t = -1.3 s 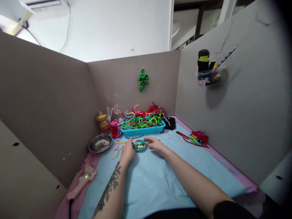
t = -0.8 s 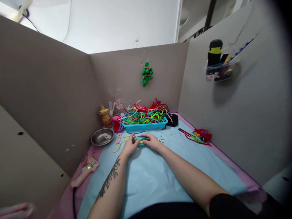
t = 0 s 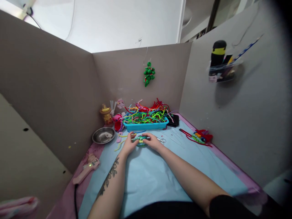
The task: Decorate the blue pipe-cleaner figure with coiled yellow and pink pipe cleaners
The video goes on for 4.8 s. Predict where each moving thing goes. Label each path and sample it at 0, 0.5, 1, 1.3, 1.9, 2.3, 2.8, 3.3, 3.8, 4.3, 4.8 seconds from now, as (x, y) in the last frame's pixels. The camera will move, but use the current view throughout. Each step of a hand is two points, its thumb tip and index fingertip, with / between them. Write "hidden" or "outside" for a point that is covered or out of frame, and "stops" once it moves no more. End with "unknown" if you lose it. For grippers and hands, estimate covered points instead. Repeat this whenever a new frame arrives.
pale yellow pipe cleaner: (120, 146) (120, 146) (120, 146) (120, 146) (120, 146) (120, 146) (120, 146) (120, 146) (120, 146) (120, 146) (127, 140)
left hand: (137, 140)/(133, 133) (136, 138)/(133, 131) (135, 139)/(139, 137) (134, 140)/(139, 137) (138, 140)/(139, 136) (139, 140)/(138, 135) (140, 141)/(138, 133) (138, 138)/(135, 132) (140, 141)/(137, 133) (106, 135)/(103, 134) (124, 142)/(122, 141)
right hand: (144, 140)/(142, 135) (144, 139)/(142, 134) (144, 141)/(140, 137) (144, 142)/(140, 137) (144, 140)/(141, 136) (143, 140)/(141, 136) (143, 140)/(141, 134) (145, 138)/(142, 133) (143, 140)/(141, 133) (153, 133)/(152, 129) (150, 137)/(147, 135)

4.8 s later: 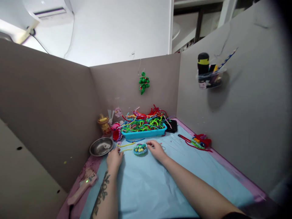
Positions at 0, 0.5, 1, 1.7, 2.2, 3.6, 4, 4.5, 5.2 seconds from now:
pale yellow pipe cleaner: (125, 151) (127, 141) (129, 151) hidden hidden (143, 147) (159, 164) (147, 154) (161, 180)
bright yellow pipe cleaner: (126, 145) (126, 145) (126, 145) (133, 142) (137, 141) (143, 146) (147, 151) (147, 156) (147, 161)
left hand: (122, 152)/(120, 152) (120, 145)/(121, 145) (121, 150)/(122, 150) (130, 142)/(130, 142) (131, 147)/(130, 145) (138, 149)/(141, 147) (138, 149)/(140, 145) (141, 150)/(141, 150) (142, 151)/(142, 153)
right hand: (149, 145)/(146, 144) (146, 146)/(144, 143) (145, 147)/(143, 145) (146, 147)/(143, 147) (146, 147)/(143, 147) (145, 145)/(143, 144) (143, 149)/(143, 147) (144, 148)/(143, 149) (145, 151)/(142, 151)

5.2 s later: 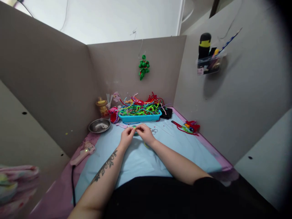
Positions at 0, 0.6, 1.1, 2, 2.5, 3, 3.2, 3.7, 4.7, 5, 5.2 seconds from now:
pale yellow pipe cleaner: (145, 144) (134, 131) (143, 144) (135, 131) (135, 131) (136, 131) (136, 131) (138, 136) (134, 131) (137, 133) (137, 135)
right hand: (138, 130)/(135, 130) (136, 134)/(134, 136) (135, 131)/(136, 132) stops

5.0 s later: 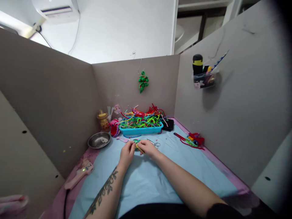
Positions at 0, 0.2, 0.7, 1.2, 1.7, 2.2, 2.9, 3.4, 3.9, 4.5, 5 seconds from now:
pale yellow pipe cleaner: (139, 148) (139, 150) (137, 146) (138, 146) (138, 145) (137, 145) (139, 142) (139, 141) (137, 146) stops
bright yellow pipe cleaner: (137, 146) (137, 147) (135, 145) (119, 148) (120, 144) (118, 148) (131, 141) (117, 148) (135, 146) (126, 146) (120, 147)
left hand: (135, 145)/(135, 147) (135, 145)/(136, 145) (135, 146)/(139, 145) (135, 146)/(138, 145) (136, 146)/(137, 146) (135, 147)/(137, 148) (131, 143)/(132, 139) (134, 145)/(136, 146) stops
right hand: (136, 144)/(138, 149) (136, 146)/(137, 149) (139, 147)/(139, 147) (139, 147)/(139, 148) (138, 150)/(140, 151) (138, 148)/(137, 150) (140, 143)/(139, 144) (139, 145)/(137, 146) (136, 147)/(137, 148) stops

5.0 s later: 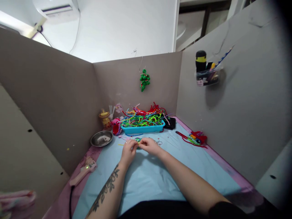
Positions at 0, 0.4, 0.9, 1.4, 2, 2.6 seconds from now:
pale yellow pipe cleaner: (139, 144) (138, 143) (151, 134) (149, 135) (145, 136) (146, 138)
bright yellow pipe cleaner: (122, 145) (121, 151) (120, 151) (119, 150) (136, 143) (119, 146)
right hand: (139, 145)/(140, 147) (139, 146)/(139, 147) (140, 145)/(139, 145) (140, 145)/(139, 146) (141, 144)/(139, 139) (153, 129)/(152, 129)

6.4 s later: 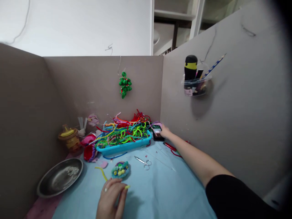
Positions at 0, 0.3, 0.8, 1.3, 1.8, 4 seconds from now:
pale yellow pipe cleaner: (126, 187) (131, 185) (128, 182) (123, 180) (127, 181) hidden
thin light-blue rod: hidden hidden (141, 151) (127, 180) (130, 182) hidden
left hand: (125, 192)/(127, 190) (129, 191)/(131, 187) (127, 187)/(128, 180) (126, 183)/(126, 180) (130, 187)/(130, 186) unknown
right hand: (158, 133)/(159, 126) (155, 150)/(152, 149) (149, 159)/(144, 156) (132, 181)/(129, 182) (134, 183)/(130, 180) unknown

